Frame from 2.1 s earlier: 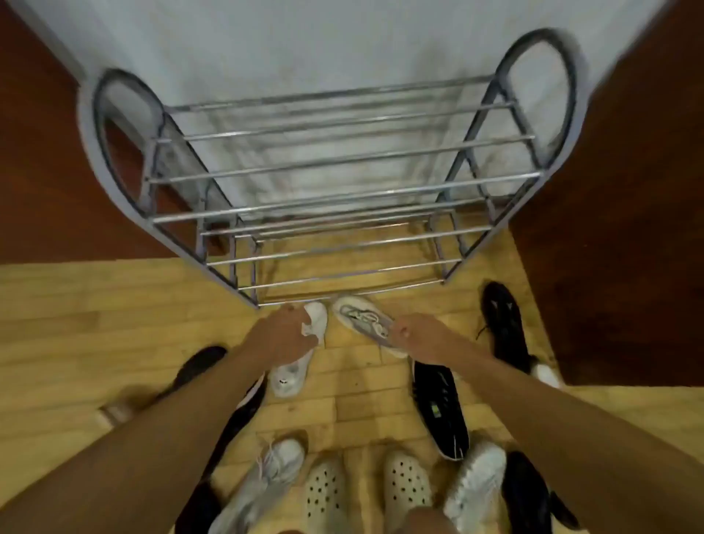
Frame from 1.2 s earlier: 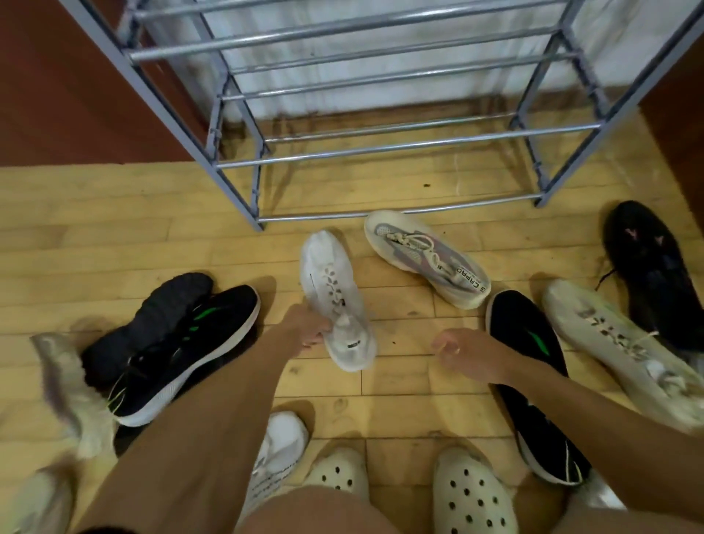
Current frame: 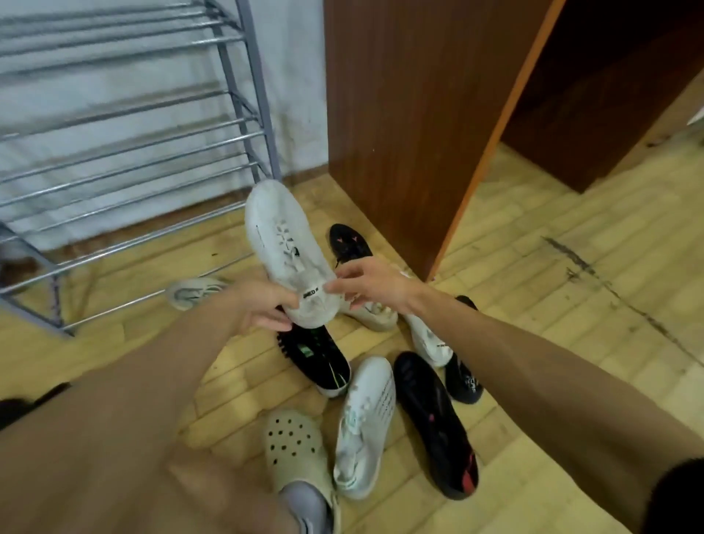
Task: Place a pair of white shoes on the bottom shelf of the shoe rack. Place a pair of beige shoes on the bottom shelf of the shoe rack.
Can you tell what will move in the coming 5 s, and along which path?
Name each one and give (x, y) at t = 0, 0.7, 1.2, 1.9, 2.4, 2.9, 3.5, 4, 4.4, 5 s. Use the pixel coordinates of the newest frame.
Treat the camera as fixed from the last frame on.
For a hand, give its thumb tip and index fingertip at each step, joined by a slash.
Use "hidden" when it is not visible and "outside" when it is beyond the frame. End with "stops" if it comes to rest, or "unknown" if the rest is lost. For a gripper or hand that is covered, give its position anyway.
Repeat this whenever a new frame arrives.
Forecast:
white sneaker: (290, 253) (334, 317) (319, 326) (271, 278) (141, 284) (101, 275) (72, 283) (74, 275) stops
white sneaker: (429, 336) (429, 336) (419, 310) (394, 272) (242, 244) (172, 260) (121, 264) stops
beige sneaker with grey and pink trim: (200, 293) (200, 293) (200, 293) (200, 293) (200, 293) (200, 293) (200, 293) (200, 293) (200, 293) (210, 304)
left hand: (300, 307)/(301, 286) (323, 366)/(318, 338) (316, 375)/(306, 347) (258, 305)/(254, 292) (138, 319)/(132, 312) (97, 306)/(102, 297) (59, 311)/(71, 308) (76, 314)/(74, 311) (157, 308)/(157, 308) (170, 333)/(173, 334)
right hand: (323, 288)/(328, 291) (439, 351)/(460, 349) (431, 341)/(459, 343) (401, 288)/(412, 292) (239, 250)/(253, 246) (177, 274)/(189, 277) (137, 289)/(145, 287) (149, 288)/(152, 293) (232, 278)/(239, 273) (243, 313)/(259, 293)

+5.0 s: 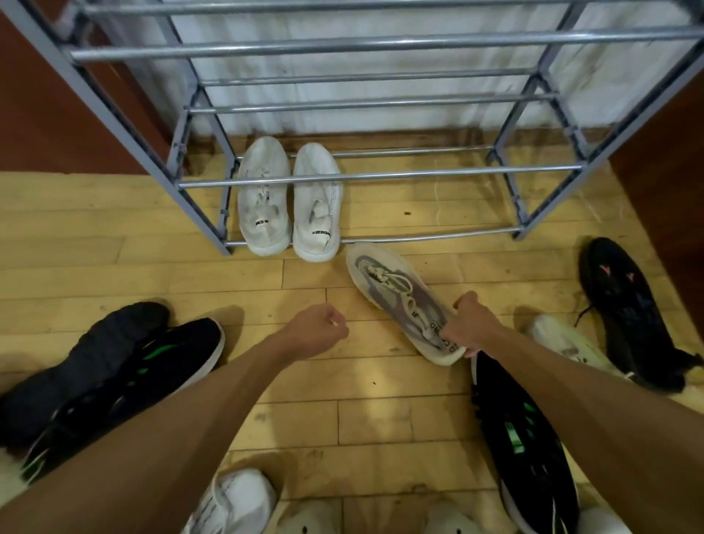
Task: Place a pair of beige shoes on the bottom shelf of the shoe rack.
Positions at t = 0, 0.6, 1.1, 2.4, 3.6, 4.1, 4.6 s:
beige sneaker with grey and pink trim: (407, 303) outside hidden outside (449, 249) (464, 190) (476, 188)
beige sneaker with grey and pink trim: outside outside outside outside (361, 253) (400, 195) (430, 190)
left hand: (349, 326)/(347, 322) outside/(26, 351) outside outside (348, 302)/(350, 290) (406, 229)/(399, 225) (426, 213)/(424, 214)
right hand: (438, 330)/(461, 305) (285, 311)/(309, 284) outside (62, 442)/(105, 416) (461, 282)/(467, 282) (477, 224)/(474, 227) (496, 213)/(491, 216)

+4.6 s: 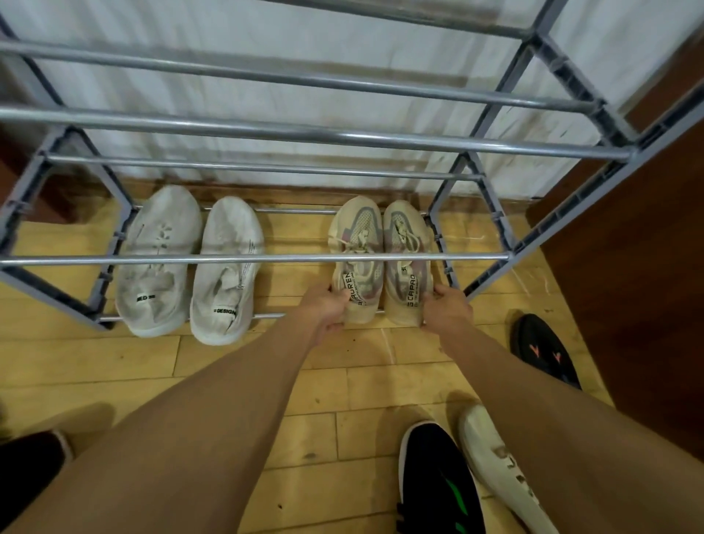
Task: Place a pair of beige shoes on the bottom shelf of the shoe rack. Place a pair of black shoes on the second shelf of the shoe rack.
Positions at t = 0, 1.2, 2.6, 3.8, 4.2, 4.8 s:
beige sneaker with grey and pink trim: (357, 260) (355, 245) stops
black sneaker with green stripes: (439, 481) (439, 481) (457, 419) (16, 416) (83, 454) (17, 463)
black sneaker with green stripes: (31, 468) (31, 468) (31, 468) (31, 468) (22, 507) outside
left hand: (350, 289)/(350, 288) outside outside outside outside outside
right hand: (426, 291)/(422, 290) outside outside outside (25, 533)/(72, 520) outside

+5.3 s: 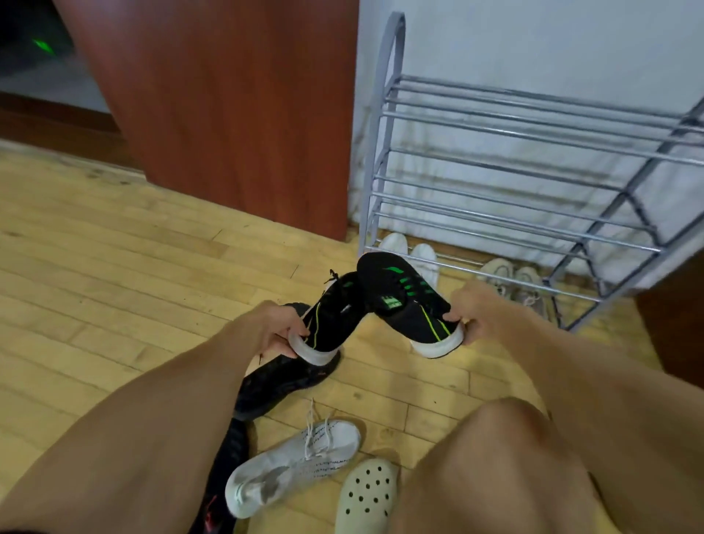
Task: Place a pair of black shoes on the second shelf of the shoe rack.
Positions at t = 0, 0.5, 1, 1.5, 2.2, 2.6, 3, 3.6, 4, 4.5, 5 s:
black sneaker with green stripes: (409, 303) (471, 271) (452, 240) (446, 237) (439, 233) stops
black sneaker with green stripes: (330, 318) (407, 260) (418, 227) (406, 229) (401, 225) stops
black sneaker with orange marks: (284, 381) (284, 381) (284, 381) (284, 381) (284, 381) (284, 381) (284, 381) (301, 368) (409, 268) (638, 253) outside
left hand: (303, 338)/(305, 337) (389, 284)/(389, 284) (410, 247)/(406, 250) (396, 249)/(396, 252) (391, 243)/(388, 251) (315, 299)/(308, 299) (248, 374)/(248, 377) (266, 400)/(265, 395) (362, 313)/(365, 305) (595, 297)/(580, 288) (672, 402)/(653, 389)
right hand: (440, 312)/(444, 312) (491, 301)/(493, 298) (466, 260)/(466, 262) (457, 259)/(456, 255) (431, 254)/(435, 244) (368, 296)/(369, 296) (325, 354)/(325, 352) (360, 354)/(357, 364) (406, 283)/(410, 281) (629, 284)/(615, 279) outside

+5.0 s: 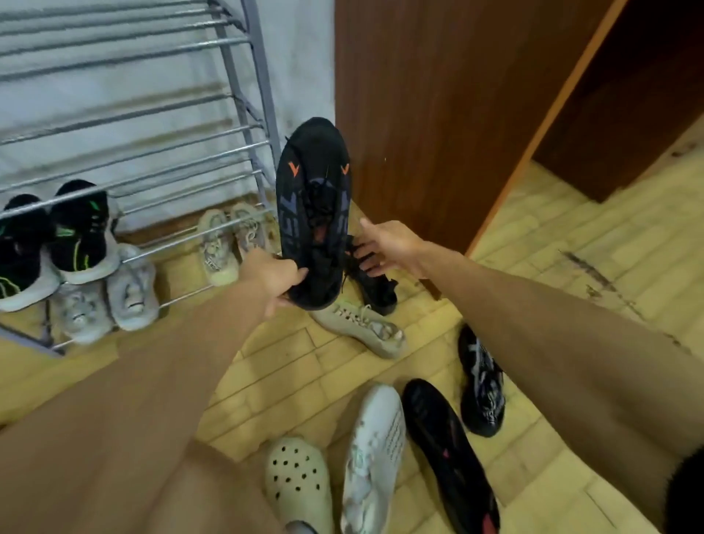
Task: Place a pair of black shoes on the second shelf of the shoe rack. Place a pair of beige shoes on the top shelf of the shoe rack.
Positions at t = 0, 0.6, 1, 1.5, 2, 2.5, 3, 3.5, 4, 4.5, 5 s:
black sneaker with orange marks: (313, 214) (329, 255) (322, 263) (297, 282) (241, 260) (197, 222) (199, 209) (197, 205) (190, 199) stops
black sneaker with orange marks: (373, 283) (373, 283) (371, 279) (368, 272) (329, 237) (254, 201) (244, 193) (239, 190) stops
beige sneaker with lime stripe: (359, 326) (359, 326) (359, 326) (359, 326) (359, 326) (359, 326) (359, 326) (359, 326) (359, 326) (359, 326) (355, 342)
left hand: (304, 274)/(298, 269) (326, 307)/(321, 299) (316, 295)/(311, 291) (280, 305)/(277, 299) (229, 299)/(225, 295) (181, 246)/(182, 246) (183, 221)/(182, 218) (198, 218)/(195, 222) (296, 271)/(296, 277) (314, 333)/(309, 332) (292, 333)/(289, 335)
right hand: (359, 222)/(355, 246) (408, 315)/(410, 319) (378, 285)/(393, 292) (381, 295)/(385, 291) (353, 273)/(363, 267) (262, 223)/(273, 220) (243, 203)/(257, 201) (254, 203)/(257, 212) (349, 286)/(352, 289) (372, 324)/(377, 304) (360, 347)/(374, 344)

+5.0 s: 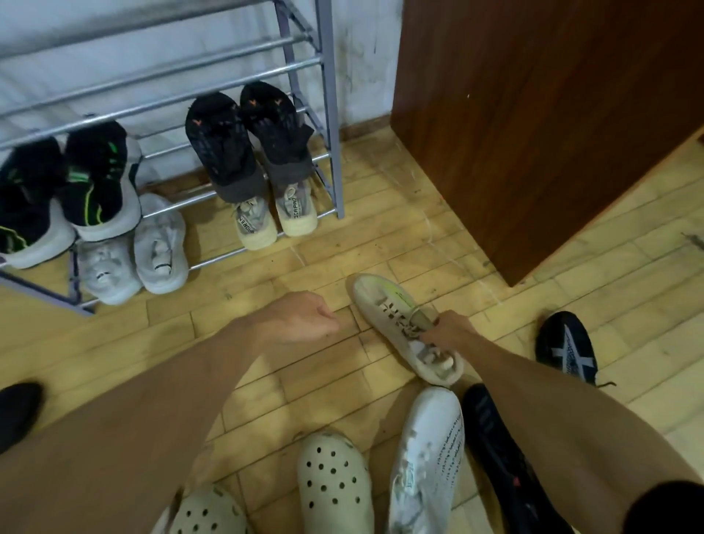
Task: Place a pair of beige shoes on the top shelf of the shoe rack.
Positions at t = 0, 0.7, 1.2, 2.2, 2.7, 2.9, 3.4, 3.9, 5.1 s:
beige sneaker with lime stripe: (406, 329) (24, 190) outside outside outside outside outside outside (44, 93)
left hand: (340, 324)/(336, 324) outside outside outside outside outside outside outside outside
right hand: (417, 341)/(433, 337) outside/(6, 195) outside outside outside outside outside outside (4, 95)/(35, 114)

